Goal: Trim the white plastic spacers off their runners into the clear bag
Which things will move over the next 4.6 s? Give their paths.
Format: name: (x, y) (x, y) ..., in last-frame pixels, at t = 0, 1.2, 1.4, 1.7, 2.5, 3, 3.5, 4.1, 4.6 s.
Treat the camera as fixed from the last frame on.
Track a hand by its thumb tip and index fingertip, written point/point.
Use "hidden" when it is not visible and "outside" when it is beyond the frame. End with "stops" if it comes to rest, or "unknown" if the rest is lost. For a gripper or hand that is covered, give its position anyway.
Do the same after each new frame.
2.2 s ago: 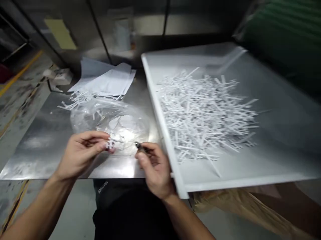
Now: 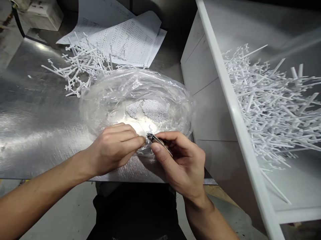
metal nail clipper: (156, 141) (161, 133) (161, 134) (160, 134) (163, 139) (159, 142) (159, 137) (163, 136) (162, 137)
left hand: (140, 141)/(141, 150) (142, 141)/(145, 147) (142, 141)/(144, 147) (140, 142)/(145, 149) (142, 137)/(144, 138) (141, 133)/(141, 135) (140, 132)/(143, 133) (141, 133)/(142, 136) (141, 133)/(143, 138)
right hand: (150, 143)/(153, 141) (157, 135)/(158, 134) (156, 136)/(157, 134) (155, 135)/(157, 134) (159, 141)/(162, 139) (154, 144)/(156, 142) (155, 137)/(156, 140) (158, 137)/(160, 135) (158, 137)/(160, 135)

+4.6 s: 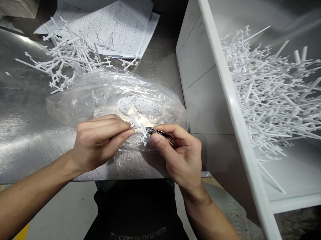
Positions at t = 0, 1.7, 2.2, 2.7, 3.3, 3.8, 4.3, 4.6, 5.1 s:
metal nail clipper: (155, 133) (157, 130) (154, 132) (154, 129) (150, 134) (150, 133) (160, 130) (154, 141) (153, 141)
white plastic runner with spacers: (139, 129) (144, 139) (144, 139) (145, 139) (144, 138) (144, 137) (145, 131) (140, 127) (140, 127)
left hand: (134, 130)/(136, 136) (136, 139)/(131, 148) unknown
right hand: (151, 133)/(153, 131) (155, 133)/(158, 128) (148, 135)/(153, 132) (153, 128)/(153, 133) (149, 135)/(150, 138) (148, 134)/(149, 137) (161, 130)/(157, 134) (153, 142)/(154, 143) (151, 143)/(153, 144)

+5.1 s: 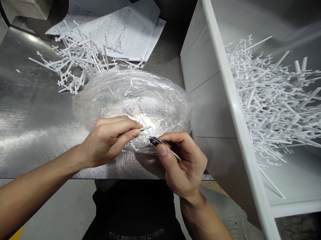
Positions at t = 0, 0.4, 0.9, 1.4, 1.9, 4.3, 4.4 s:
metal nail clipper: (157, 142) (156, 138) (165, 132) (162, 135) (160, 134) hidden (121, 146)
left hand: (140, 131)/(143, 133) (139, 129)/(141, 130) (138, 127)/(140, 130) (139, 129)/(141, 133) (137, 129)/(138, 135) outside/(319, 100) outside/(304, 103)
right hand: (155, 144)/(158, 145) (155, 139)/(156, 141) (165, 130)/(164, 135) (159, 135)/(160, 138) (158, 135)/(158, 138) unknown

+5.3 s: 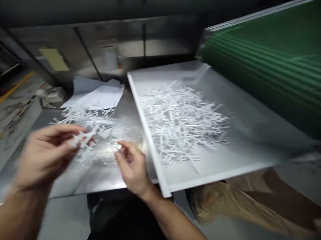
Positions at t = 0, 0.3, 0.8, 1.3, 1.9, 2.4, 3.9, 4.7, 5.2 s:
metal nail clipper: (120, 149) (114, 145) (119, 142) (113, 148) (113, 150) (114, 149) (118, 145) (119, 144) (118, 148)
white plastic runner with spacers: (84, 137) (106, 149) (113, 149) (112, 149) (111, 150) (112, 150) (113, 151) (113, 149) (109, 145)
left hand: (88, 132)/(87, 129) (104, 150)/(105, 146) (108, 149)/(110, 149) (109, 149)/(111, 150) (109, 149)/(112, 150) (110, 149)/(112, 151) (110, 151)/(110, 152) (110, 149)/(110, 148) (108, 145)/(106, 145)
right hand: (118, 151)/(115, 143) (112, 149)/(114, 142) (115, 147)/(119, 140) (109, 154)/(113, 150) (110, 155)/(114, 153) (111, 155)/(114, 153) (115, 146)/(119, 149) (117, 144)/(121, 148) (115, 149)/(119, 153)

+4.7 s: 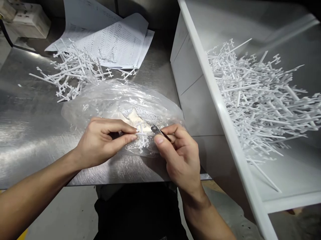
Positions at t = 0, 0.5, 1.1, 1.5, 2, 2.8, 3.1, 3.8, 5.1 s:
metal nail clipper: (159, 132) (155, 138) (156, 135) (148, 142) (147, 139) (151, 135) (156, 131) (157, 131) (150, 143)
white plastic runner with spacers: (142, 135) (138, 130) (140, 128) (139, 128) (138, 128) (140, 129) (144, 139) (144, 139) (141, 129)
left hand: (136, 134)/(138, 135) (134, 130)/(134, 130) (133, 127)/(136, 127) (134, 128)/(136, 129) (132, 128)/(136, 131) (136, 131)/(141, 134) (138, 138)/(143, 141) (138, 137)/(143, 141) (136, 129)/(141, 131)
right hand: (155, 132)/(160, 139) (151, 139)/(157, 145) (154, 136)/(159, 145) (144, 145)/(150, 149) (145, 141)/(149, 148) (147, 142)/(150, 133) (153, 137)/(157, 131) (154, 134)/(157, 134) (146, 145)/(150, 147)

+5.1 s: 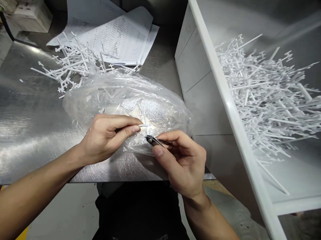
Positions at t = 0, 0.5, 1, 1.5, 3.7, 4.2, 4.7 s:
metal nail clipper: (154, 141) (154, 136) (158, 132) (159, 132) (180, 147) hidden hidden
brown paper sack: hidden hidden hidden hidden outside (265, 187) (257, 205)
right hand: (150, 144)/(155, 145) (153, 138)/(155, 141) (155, 135)/(158, 133) (155, 135)/(158, 133) (173, 158)/(183, 142) (261, 188)/(266, 186) (237, 239)/(231, 230)

